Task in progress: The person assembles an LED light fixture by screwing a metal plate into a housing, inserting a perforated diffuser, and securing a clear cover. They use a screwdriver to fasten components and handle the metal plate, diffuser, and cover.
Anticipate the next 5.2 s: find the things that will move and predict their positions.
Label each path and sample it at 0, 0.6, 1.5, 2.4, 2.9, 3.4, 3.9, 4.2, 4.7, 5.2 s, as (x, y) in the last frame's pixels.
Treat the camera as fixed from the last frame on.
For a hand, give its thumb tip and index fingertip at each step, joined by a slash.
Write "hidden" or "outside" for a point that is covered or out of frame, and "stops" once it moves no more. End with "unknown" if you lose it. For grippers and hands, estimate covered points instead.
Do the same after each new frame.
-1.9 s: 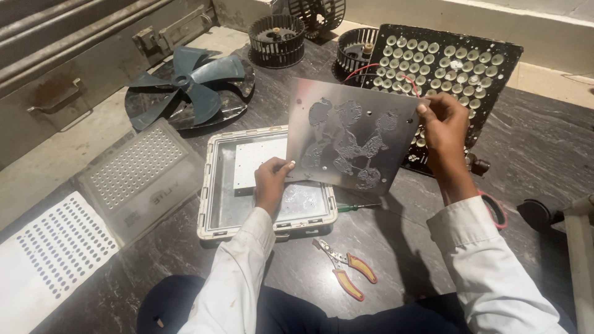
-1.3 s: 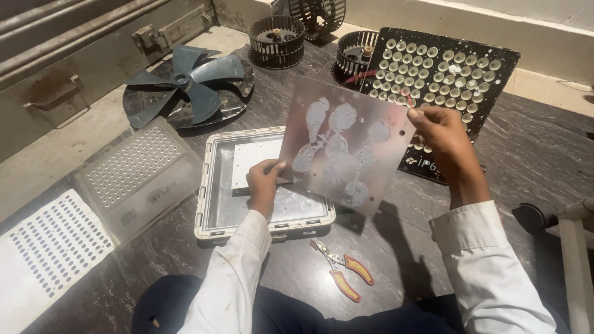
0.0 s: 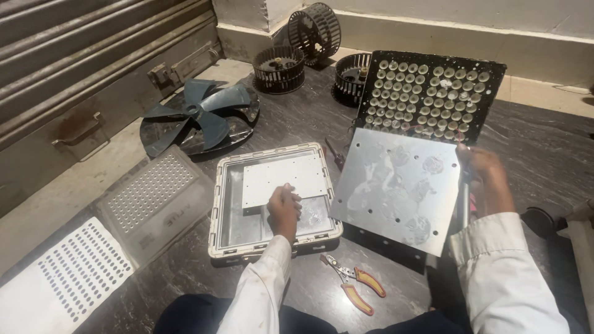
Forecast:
square metal plate with paste smears: (397, 189) (392, 217) stops
white rectangular LED board: (283, 181) (283, 181) (283, 181) (283, 181) (283, 181) (283, 181) (283, 181) (278, 177) (316, 149) (389, 203)
left hand: (288, 185)/(297, 194) (298, 181)/(309, 207) (318, 188)/(321, 210) (368, 211)/(356, 219) (371, 208)/(358, 223) (362, 210)/(352, 217) (256, 188)/(239, 189) (256, 196)/(265, 203) (284, 184)/(290, 184) (326, 195)/(323, 186)
right hand: (460, 149)/(456, 152) (421, 128)/(405, 152) (386, 174)/(404, 186) (308, 189)/(318, 176) (315, 175)/(325, 162) (322, 184)/(332, 180) (345, 202)/(361, 198) (337, 190)/(351, 193) (423, 130)/(392, 156) (396, 172)/(412, 154)

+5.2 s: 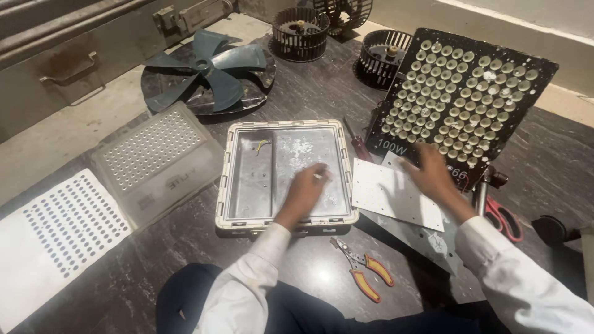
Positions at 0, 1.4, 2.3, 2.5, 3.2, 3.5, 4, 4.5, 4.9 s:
white rectangular LED board: (397, 194) (409, 200) stops
clear plastic lens cover: (158, 164) (158, 164) (158, 164) (158, 164) (158, 164) (154, 166) (145, 166) (187, 68) (299, 124)
metal light housing with cream rim: (287, 175) (310, 168) (303, 166) stops
left hand: (328, 177)/(325, 167) (262, 184)/(245, 172) (287, 183)/(276, 164) (283, 183)/(265, 162) (232, 169)/(216, 170) (190, 197)/(183, 205) (159, 191)/(128, 209) (159, 147)/(116, 133) (240, 153)/(215, 136)
right hand: (400, 163)/(418, 147) (371, 214)/(379, 191) (369, 185)/(378, 185) (374, 202)/(374, 195) (357, 198)/(374, 212) (353, 192)/(367, 197) (351, 191)/(367, 198) (378, 144)/(356, 153) (402, 137)/(384, 152)

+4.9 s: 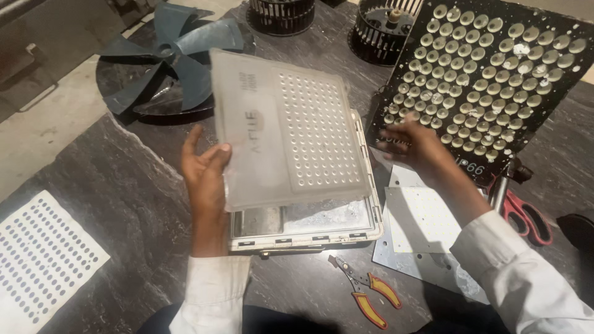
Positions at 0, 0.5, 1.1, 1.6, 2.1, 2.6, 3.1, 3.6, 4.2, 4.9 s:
clear plastic lens cover: (290, 132) (309, 123) (400, 109) (407, 114) (386, 143) (357, 179) (355, 175) (416, 146) (440, 127) (442, 155)
white perforated sheet: (39, 263) (39, 263) (39, 263) (39, 263) (39, 263) (89, 210) (226, 136) (260, 158) (290, 156) (294, 169)
left hand: (229, 150)/(200, 131) (230, 145)/(212, 123) (200, 178)/(160, 169) (158, 188)/(98, 205) (148, 196)/(125, 215) (167, 202)/(163, 201) (250, 146)/(250, 140) (302, 167)/(296, 152) (237, 170)/(224, 159) (236, 163)/(236, 150)
right hand: (412, 116)/(391, 131) (426, 108)/(377, 117) (471, 104)/(465, 107) (469, 119)/(471, 119) (456, 124)/(475, 110) (417, 134)/(437, 115) (402, 151)/(433, 134) (492, 102)/(485, 115) (533, 107)/(542, 118) (535, 133)/(567, 153)

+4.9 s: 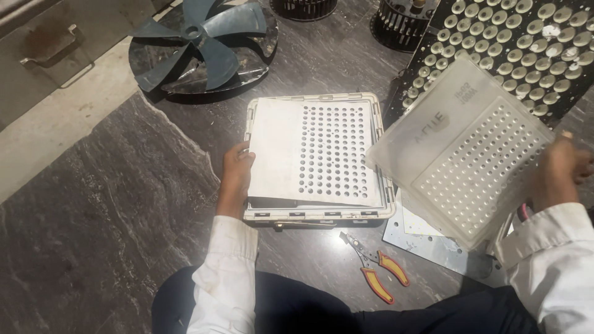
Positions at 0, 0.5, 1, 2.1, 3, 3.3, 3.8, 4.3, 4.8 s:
left hand: (256, 148)/(256, 135) (258, 152)/(251, 143) (256, 152)/(250, 150) (259, 154)/(253, 153) (265, 156)/(257, 152) (265, 155)/(255, 151) (266, 155)/(245, 138) (298, 168)/(288, 151) (301, 170)/(292, 154)
right hand: (568, 131)/outside (353, 195)/(349, 182) (356, 199)/(358, 192) (358, 200)/(356, 190) (354, 197)/(359, 187) (353, 194)/(359, 189) (354, 197)/(360, 187) (346, 200)/(358, 186) (339, 201)/(350, 183)

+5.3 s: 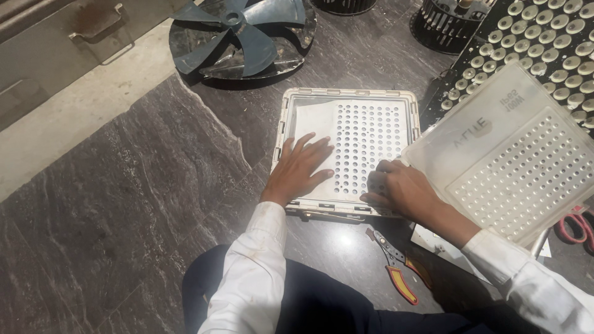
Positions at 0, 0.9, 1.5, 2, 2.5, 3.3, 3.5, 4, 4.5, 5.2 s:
white perforated sheet: (346, 151) (347, 151) (352, 146) (331, 129) (203, 77) (223, 125) stops
left hand: (333, 174)/(331, 149) (323, 159)/(313, 138) (315, 145)/(306, 131) (272, 118)/(277, 115) (205, 142)/(207, 140) (309, 151)/(310, 126) (313, 149)/(307, 122) (314, 144)/(303, 122) (364, 144)/(365, 131) (354, 151)/(356, 146)
right hand: (365, 197)/(376, 189) (362, 203)/(376, 180) (363, 193)/(377, 177) (371, 179)/(384, 161) (384, 154)/(384, 123) (331, 158)/(334, 160) (333, 146)/(338, 148) (332, 144)/(334, 146) (389, 181)/(383, 179) (381, 201)/(374, 194)

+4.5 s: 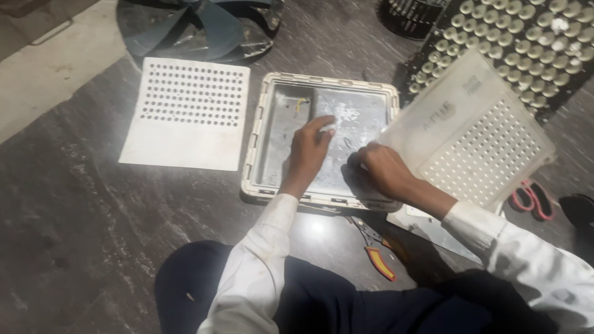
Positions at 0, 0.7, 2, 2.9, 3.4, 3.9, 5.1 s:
left hand: (334, 131)/(334, 119) (325, 139)/(327, 134) stops
right hand: (358, 167)/(353, 166) (352, 186)/(345, 181) (346, 184)/(345, 183) (344, 184)/(345, 182) (339, 179)/(347, 177) (338, 182)/(346, 178) (354, 186)/(343, 179)

